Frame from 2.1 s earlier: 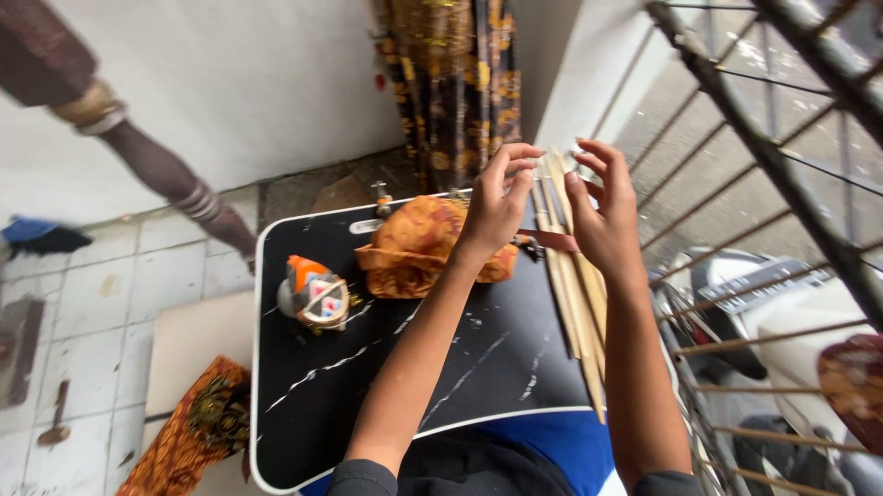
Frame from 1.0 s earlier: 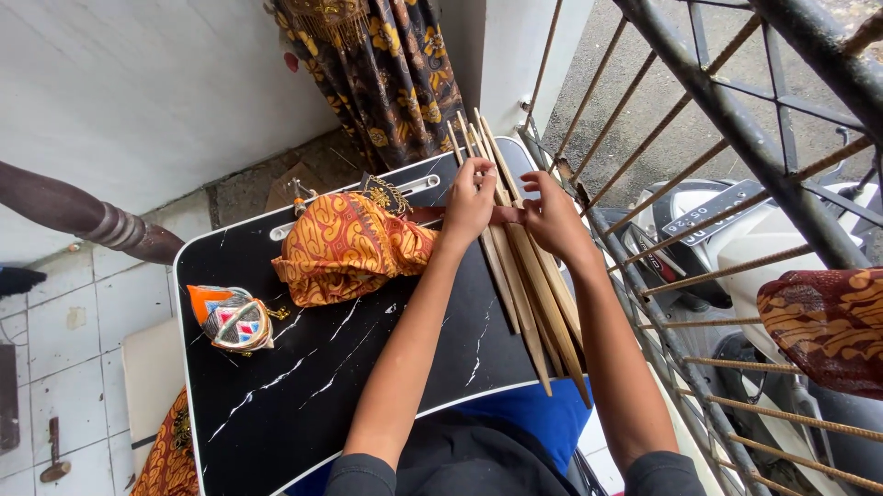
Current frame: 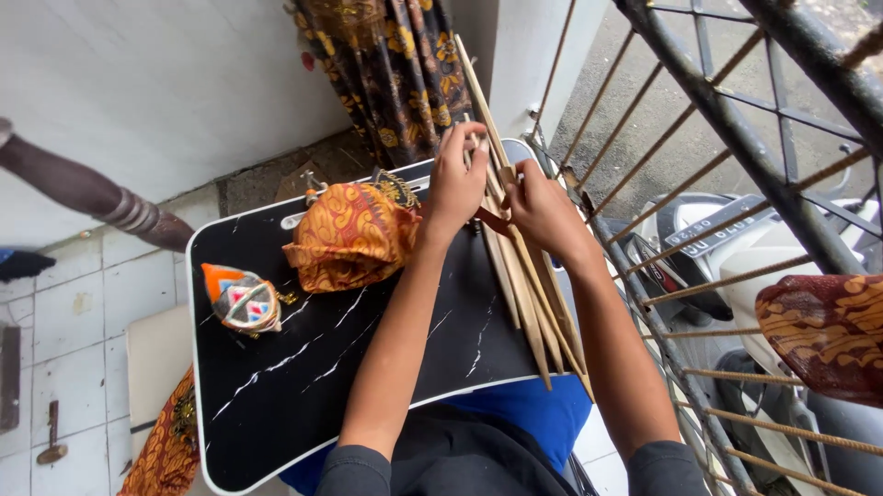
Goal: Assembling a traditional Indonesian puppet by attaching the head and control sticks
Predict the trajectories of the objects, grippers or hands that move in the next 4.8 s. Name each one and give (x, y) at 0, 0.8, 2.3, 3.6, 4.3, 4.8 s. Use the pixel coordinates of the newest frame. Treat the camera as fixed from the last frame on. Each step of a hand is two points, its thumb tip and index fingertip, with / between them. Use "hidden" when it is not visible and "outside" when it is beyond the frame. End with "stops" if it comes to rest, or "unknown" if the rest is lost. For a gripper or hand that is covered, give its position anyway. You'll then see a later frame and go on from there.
puppet body with orange batik skirt: (353, 234) (355, 240) (378, 207) (374, 210) (366, 215) (296, 247)
long tapered bamboo rod: (523, 220) (364, 275) (472, 382) (436, 311) (421, 300) (376, 268)
left hand: (481, 148)/(484, 129) (363, 265)/(363, 204) (371, 192)/(355, 180) (379, 198)/(359, 183) (388, 221)/(369, 190) (234, 197)/(228, 187)
right hand: (510, 190)/(513, 180) (354, 236)/(355, 198) (445, 331)/(448, 337) (374, 242)/(386, 253) (386, 264)/(405, 265) (311, 232)/(310, 207)

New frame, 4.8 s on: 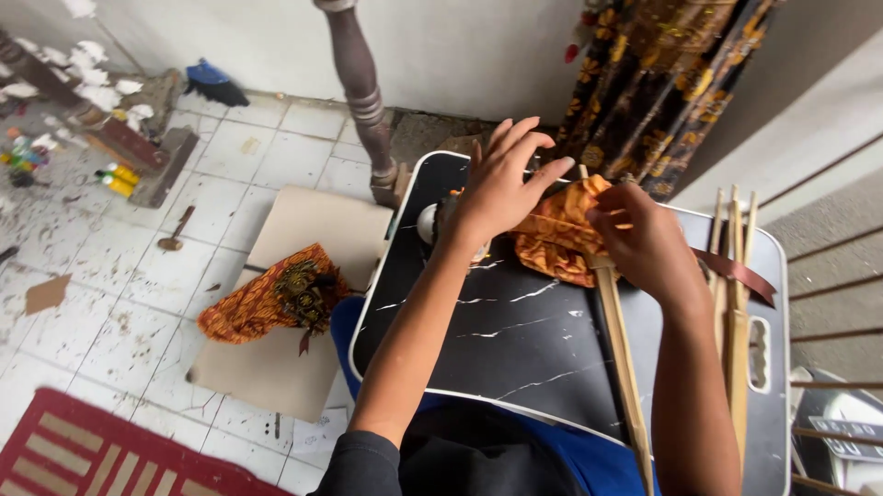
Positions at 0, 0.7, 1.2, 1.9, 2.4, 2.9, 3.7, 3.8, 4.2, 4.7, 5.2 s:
painted puppet head with orange crown: (462, 231) (466, 187) (569, 130) (575, 120) (568, 119) (579, 115) (578, 123) (580, 122) (590, 105) (589, 95) (571, 108)
puppet body with orange batik skirt: (568, 229) (600, 228) (589, 229) (594, 223) (598, 218) (606, 217) (633, 198) (633, 198) (633, 198) (633, 198) (621, 183)
long tapered bamboo rod: (613, 320) (613, 320) (613, 320) (613, 320) (613, 320) (613, 320) (625, 322) (625, 324) (628, 304) (617, 300) (614, 303)
left hand: (567, 162)/(550, 147) (484, 206)/(469, 141) (598, 102)/(556, 83) (588, 75)/(554, 92) (577, 67)/(561, 89) (606, 61)/(577, 89) (595, 77)/(552, 97) (596, 77)/(554, 96) (609, 57)/(569, 78) (596, 59)/(605, 79) (569, 74)/(583, 99)
right hand: (589, 223)/(597, 201) (469, 234)/(476, 170) (584, 238)/(593, 205) (586, 237)/(597, 210) (586, 235)/(600, 207) (586, 234)/(601, 207) (609, 316)/(621, 317) (612, 318)/(617, 311) (599, 292)/(604, 302) (601, 273)/(605, 284) (596, 264)/(598, 280)

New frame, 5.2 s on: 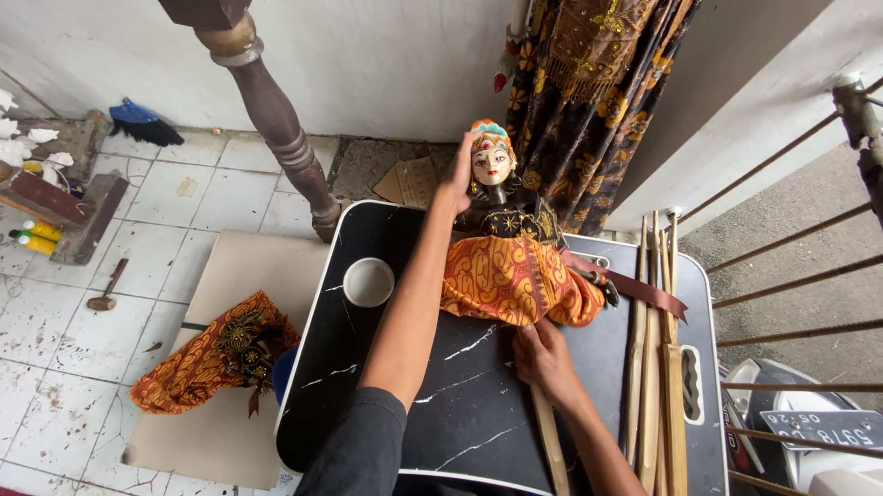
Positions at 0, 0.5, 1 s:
left hand: (477, 129)/(500, 146) (498, 121)/(488, 131) (487, 125)/(495, 138)

